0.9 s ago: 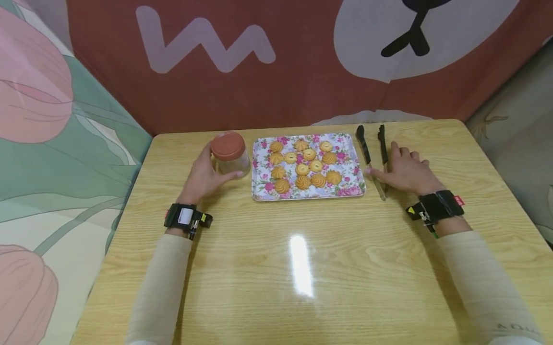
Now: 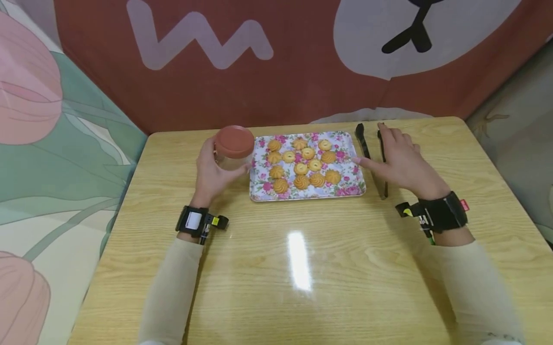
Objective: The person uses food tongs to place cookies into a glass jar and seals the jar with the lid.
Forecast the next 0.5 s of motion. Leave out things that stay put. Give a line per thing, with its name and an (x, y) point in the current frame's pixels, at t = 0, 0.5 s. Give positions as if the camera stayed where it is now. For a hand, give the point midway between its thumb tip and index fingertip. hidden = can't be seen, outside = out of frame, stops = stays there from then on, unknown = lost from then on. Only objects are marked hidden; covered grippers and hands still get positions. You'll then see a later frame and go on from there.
clear glass jar: (234, 156) (257, 162)
reddish-brown jar lid: (234, 141) (268, 150)
left hand: (240, 149) (264, 158)
right hand: (370, 139) (336, 151)

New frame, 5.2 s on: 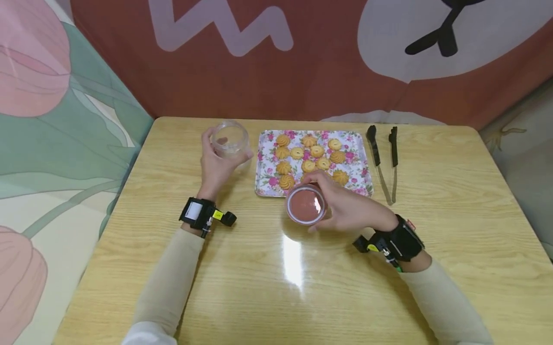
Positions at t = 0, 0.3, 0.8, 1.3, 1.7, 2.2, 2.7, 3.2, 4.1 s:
reddish-brown jar lid: (307, 204) (301, 219) stops
black-tipped food tongs: (385, 162) (385, 162) (385, 162) (385, 162) (385, 162) (385, 162) (386, 162) (391, 161) (380, 148)
left hand: (237, 140) (240, 145) (242, 147) stops
right hand: (307, 207) (303, 222) (302, 226) (305, 213) (372, 149) (397, 139) (389, 157) (391, 165) (382, 150)

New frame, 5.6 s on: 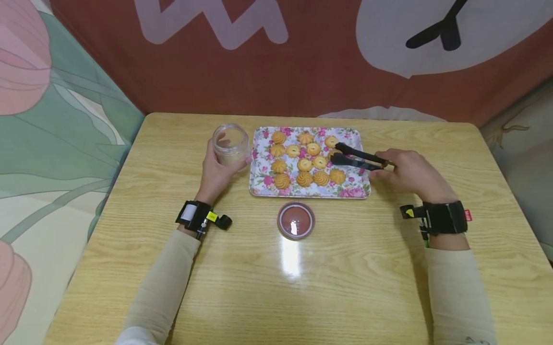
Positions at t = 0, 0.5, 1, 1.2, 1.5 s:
black-tipped food tongs: (376, 163) (375, 162) (371, 155) (363, 149) (352, 142)
golden ridged cookie: (334, 154) (334, 155) (330, 145) (319, 138) (306, 133)
right hand: (374, 167) (376, 167) (373, 158) (365, 151) (354, 144)

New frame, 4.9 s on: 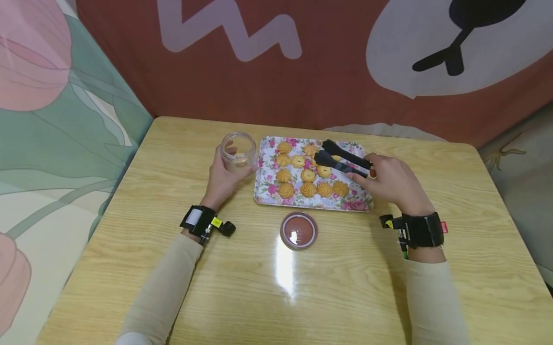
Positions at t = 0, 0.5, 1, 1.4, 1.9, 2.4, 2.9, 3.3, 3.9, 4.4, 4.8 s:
black-tipped food tongs: (358, 168) (360, 178) (358, 180) (359, 179) (359, 179) (359, 178) (359, 177) (358, 173) (352, 170) (331, 161) (312, 152)
pale swirl cookie: (324, 171) (324, 171) (323, 169) (322, 169) (321, 168) (321, 165) (321, 163) (319, 158) (312, 155) (288, 148) (268, 142)
right hand: (358, 173) (361, 185) (356, 188) (359, 187) (359, 185) (359, 185) (358, 183) (357, 179) (351, 177) (332, 168) (314, 159)

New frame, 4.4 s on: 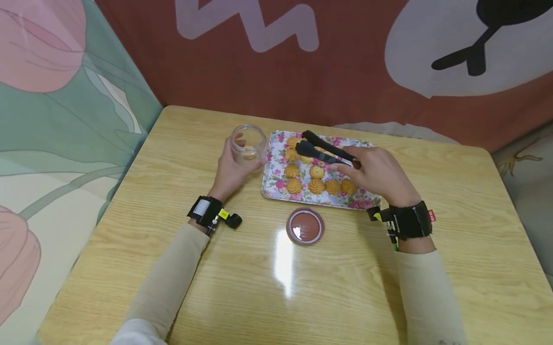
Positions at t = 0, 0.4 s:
black-tipped food tongs: (342, 158) (324, 148)
pale swirl cookie: (299, 143) (279, 136)
right hand: (342, 166) (325, 155)

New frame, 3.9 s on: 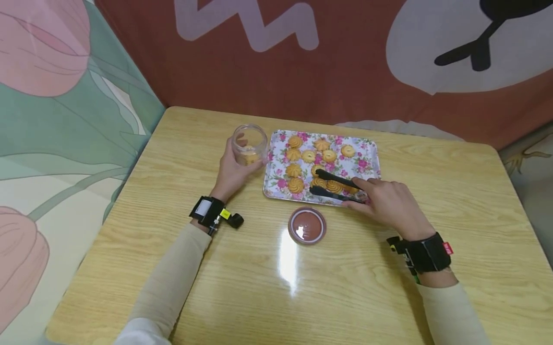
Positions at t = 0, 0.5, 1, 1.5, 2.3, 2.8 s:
black-tipped food tongs: (352, 191) (352, 191) (352, 191) (351, 191) (351, 186) (340, 173)
golden ridged cookie: (318, 184) (318, 184) (317, 182) (317, 182) (316, 177) (301, 163)
right hand: (351, 195) (351, 195) (351, 196) (350, 194) (352, 192) (338, 176)

